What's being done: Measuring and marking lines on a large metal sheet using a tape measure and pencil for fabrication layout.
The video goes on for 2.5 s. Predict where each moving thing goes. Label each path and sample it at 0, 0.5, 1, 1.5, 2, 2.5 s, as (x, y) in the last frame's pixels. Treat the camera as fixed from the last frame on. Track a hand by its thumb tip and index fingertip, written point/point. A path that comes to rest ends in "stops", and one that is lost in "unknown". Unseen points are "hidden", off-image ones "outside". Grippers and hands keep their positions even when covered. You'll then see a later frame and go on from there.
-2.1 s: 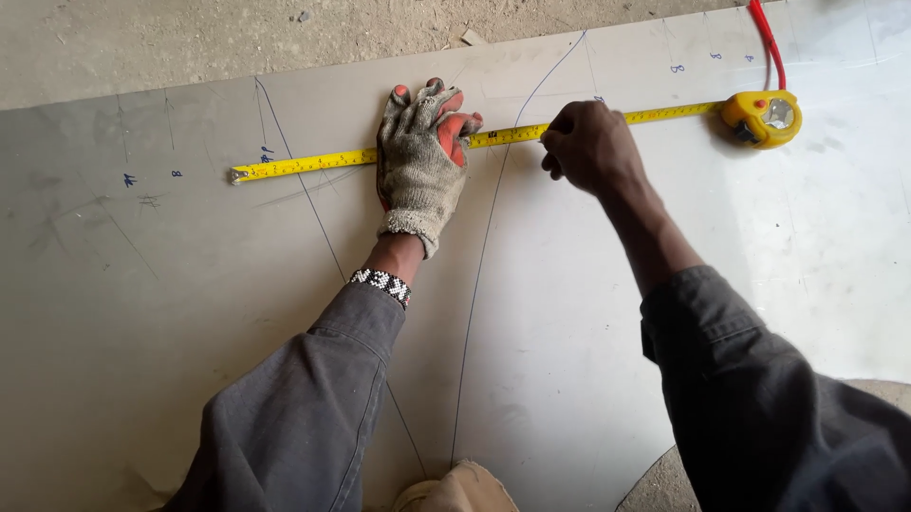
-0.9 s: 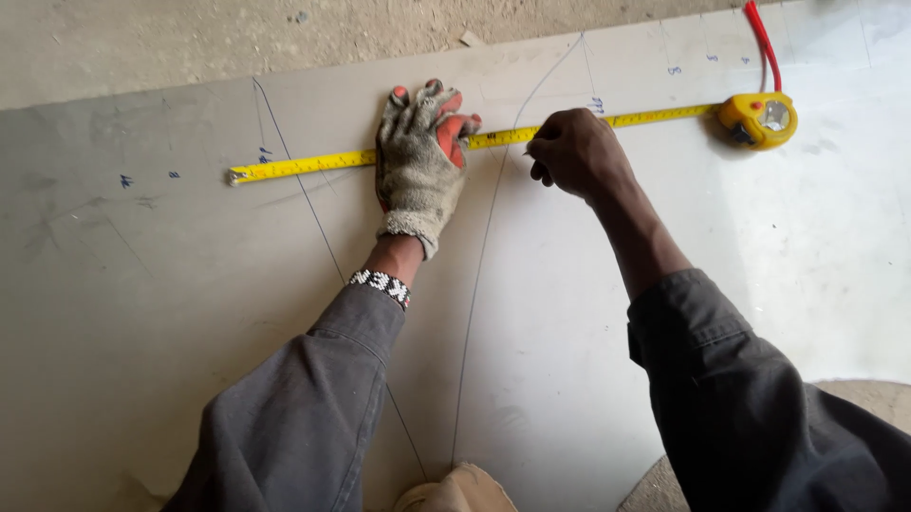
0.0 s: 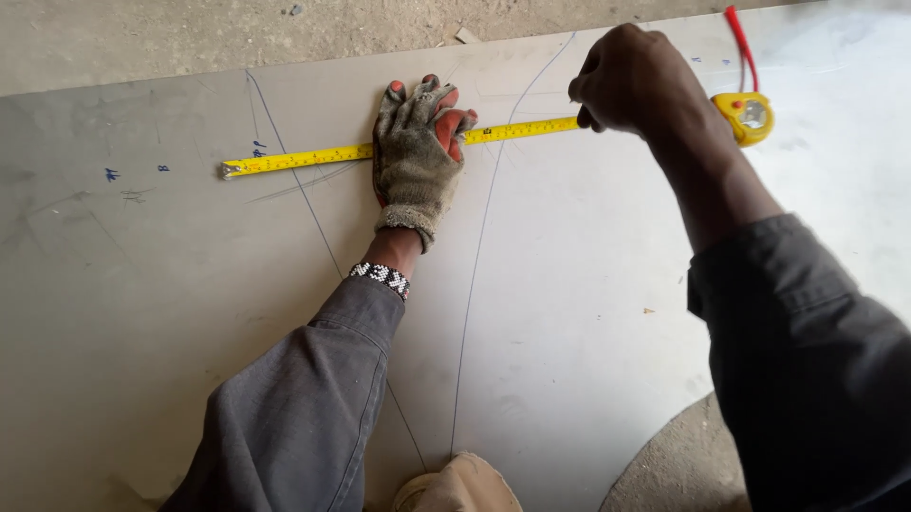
yellow tape measure: (744, 118) (747, 125) (632, 156) (443, 273) (294, 368) (266, 399)
left hand: (445, 143)/(467, 126) (448, 135)/(463, 131) (322, 204)/(335, 192) (92, 307)/(87, 274) outside outside
right hand: (581, 96)/(583, 116) (726, 61)/(683, 71) (634, 170)/(647, 120) (459, 277)/(455, 239) (368, 340)/(360, 334) (370, 325)/(371, 329)

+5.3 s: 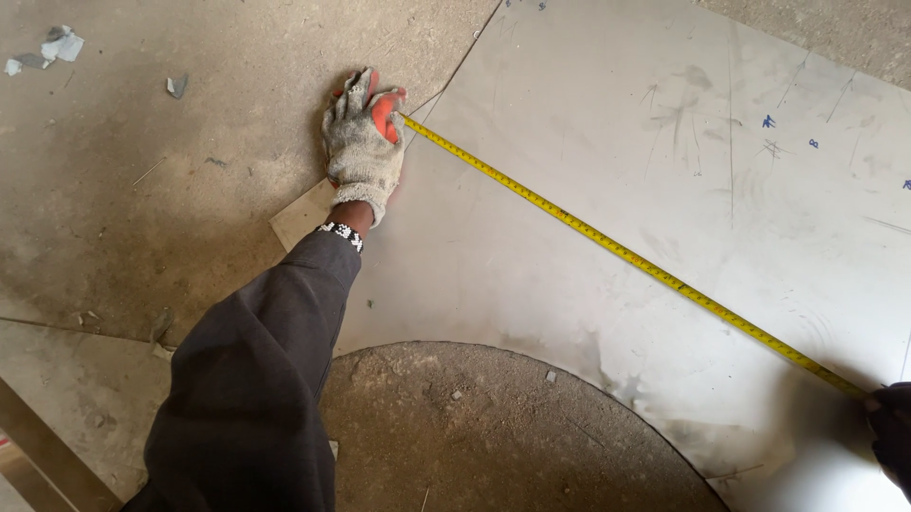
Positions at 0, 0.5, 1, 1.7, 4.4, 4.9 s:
yellow tape measure: (875, 404) outside outside outside outside outside
left hand: (381, 128)/(403, 95) (380, 124)/(388, 75) (608, 132)/(618, 120) outside outside outside

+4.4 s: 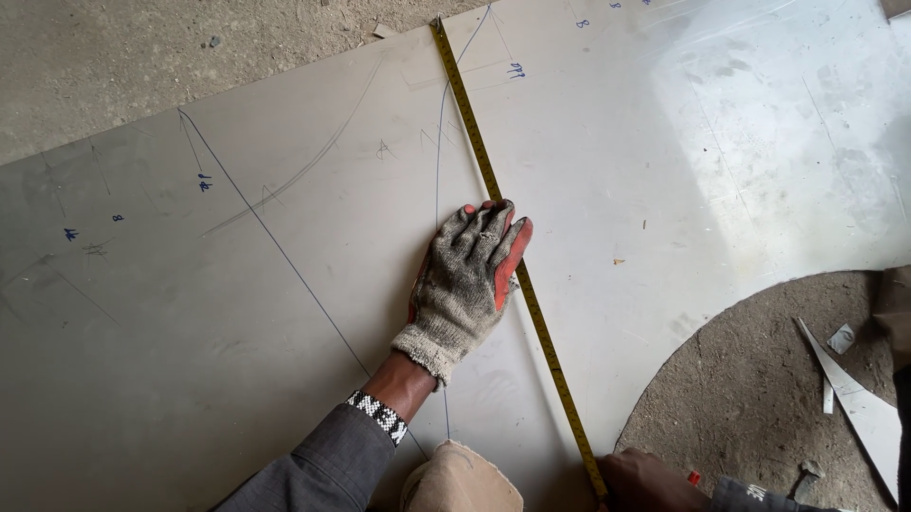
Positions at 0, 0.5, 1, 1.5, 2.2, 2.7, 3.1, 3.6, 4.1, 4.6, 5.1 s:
yellow tape measure: (604, 498) (588, 502) (589, 511) outside outside outside outside outside outside outside outside
short orange pencil: hidden hidden hidden hidden (518, 270) (511, 268) (539, 280) (555, 308) (554, 319) (531, 300) (531, 295)
left hand: (510, 280)/(529, 223) (494, 282)/(514, 226) (500, 282)/(523, 249) (526, 371)/(545, 323) (543, 384)/(544, 332) (558, 391)/(557, 339) (546, 386)/(542, 351) (521, 264)/(555, 241) (519, 261)/(532, 256) (519, 261)/(529, 254) (518, 252)/(531, 265)

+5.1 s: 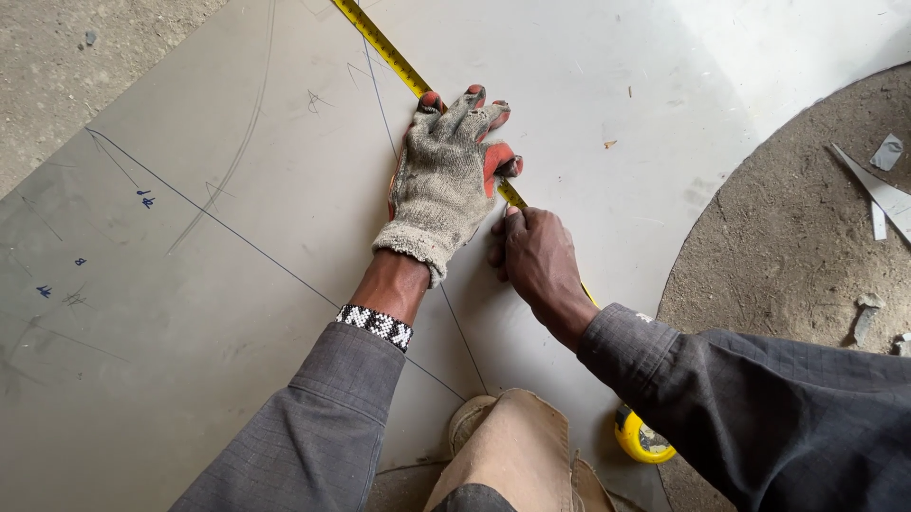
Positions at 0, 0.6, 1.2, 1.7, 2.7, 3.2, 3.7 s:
yellow tape measure: (645, 438) (651, 426) (645, 436) (645, 434) (648, 426) (319, 444) outside
left hand: (484, 167)/(502, 176) (498, 161)/(503, 174) (501, 161)/(501, 169) (491, 174)/(501, 161) (501, 160)/(498, 151) (281, 384)/(351, 340) outside
right hand: (514, 211)/(495, 244) (486, 248)/(476, 266) (518, 212)/(497, 241) (509, 214)/(492, 237) (533, 261)/(549, 257) (147, 284)/(205, 314) (252, 387)/(260, 400)

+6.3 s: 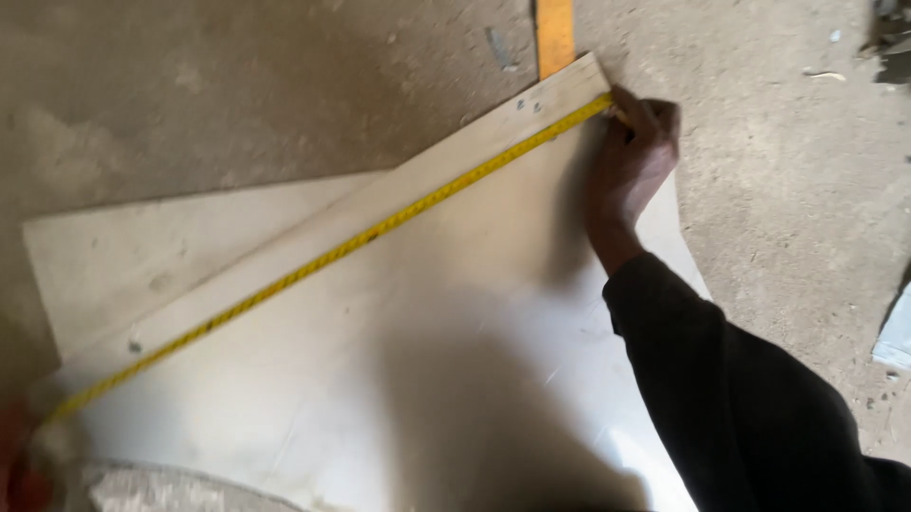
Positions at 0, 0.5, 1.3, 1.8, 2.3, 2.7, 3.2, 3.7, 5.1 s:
yellow tape measure: (36, 427) (123, 385) (9, 440) outside outside outside outside outside outside
short orange pencil: (621, 115) (613, 117) (660, 88) (459, 179) (390, 217) (366, 231) (358, 236) (327, 251) (323, 247)
left hand: (66, 342)/(61, 306) (374, 247)/(392, 214) (364, 244)/(374, 223) (333, 277)/(334, 243) (321, 272)/(325, 243) (313, 275)/(313, 246) (256, 311)/(260, 284) (248, 315)/(259, 295) (234, 313)/(241, 317)
right hand: (620, 118)/(609, 93) (600, 116)/(591, 105) (632, 75)/(624, 72) (444, 190)/(426, 185) (386, 228)/(366, 227) (366, 243)/(344, 241) (357, 243)/(338, 245) (323, 261)/(310, 261) (312, 257)/(312, 258)

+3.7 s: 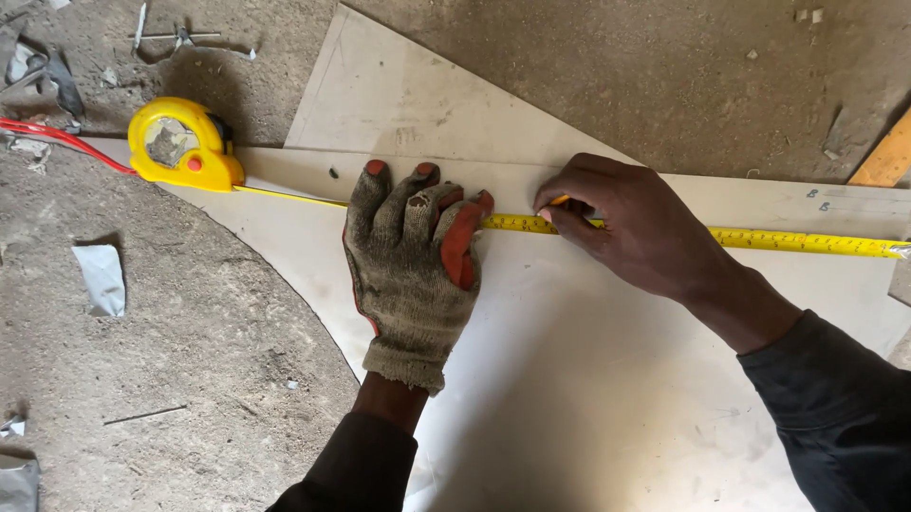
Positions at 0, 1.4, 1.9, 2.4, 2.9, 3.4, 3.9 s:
yellow tape measure: (182, 145) (179, 147) (179, 148) (184, 147) (198, 151) (218, 157) (327, 226)
short orange pencil: (559, 201) (564, 196) (552, 210) (633, 181) (677, 382) (665, 400) (660, 392)
left hand: (473, 211)/(489, 200) (470, 202)/(473, 209) (459, 213)/(477, 209) (464, 203)/(479, 208) (474, 214)/(483, 194) (463, 202)/(482, 178) (565, 210)/(589, 189)
right hand: (550, 207)/(535, 199) (548, 197)/(546, 198) (547, 219)/(536, 215) (621, 171)/(614, 171) (690, 392)/(674, 369) (676, 418)/(665, 395) (668, 408)/(664, 385)

